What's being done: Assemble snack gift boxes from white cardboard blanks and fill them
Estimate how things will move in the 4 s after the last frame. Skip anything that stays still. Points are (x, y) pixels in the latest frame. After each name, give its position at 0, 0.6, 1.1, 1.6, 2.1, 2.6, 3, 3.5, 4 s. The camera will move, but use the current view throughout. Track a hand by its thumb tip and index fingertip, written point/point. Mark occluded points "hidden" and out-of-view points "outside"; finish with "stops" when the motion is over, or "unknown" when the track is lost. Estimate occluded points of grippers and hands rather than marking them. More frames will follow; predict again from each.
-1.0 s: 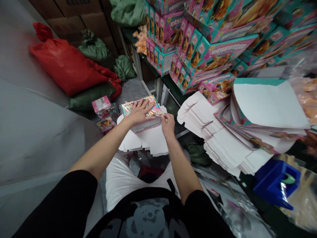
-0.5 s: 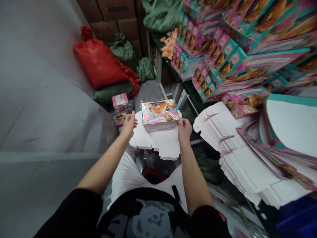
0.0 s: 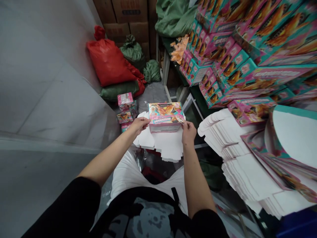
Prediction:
left hand: (153, 120)/(147, 122) (151, 121)/(147, 125) (151, 120)/(147, 122) (152, 120)/(147, 123) (150, 121)/(147, 123) (150, 120)/(148, 123) (149, 121)/(148, 124) (151, 118)/(148, 112) (160, 123)/(161, 110)
right hand: (185, 121)/(183, 122) (183, 121)/(181, 124) (187, 121)/(185, 123) (185, 122)/(184, 125) (184, 124)/(182, 125) (184, 125)/(182, 126) (183, 125)/(182, 127) (182, 120)/(186, 119) (163, 119)/(168, 107)

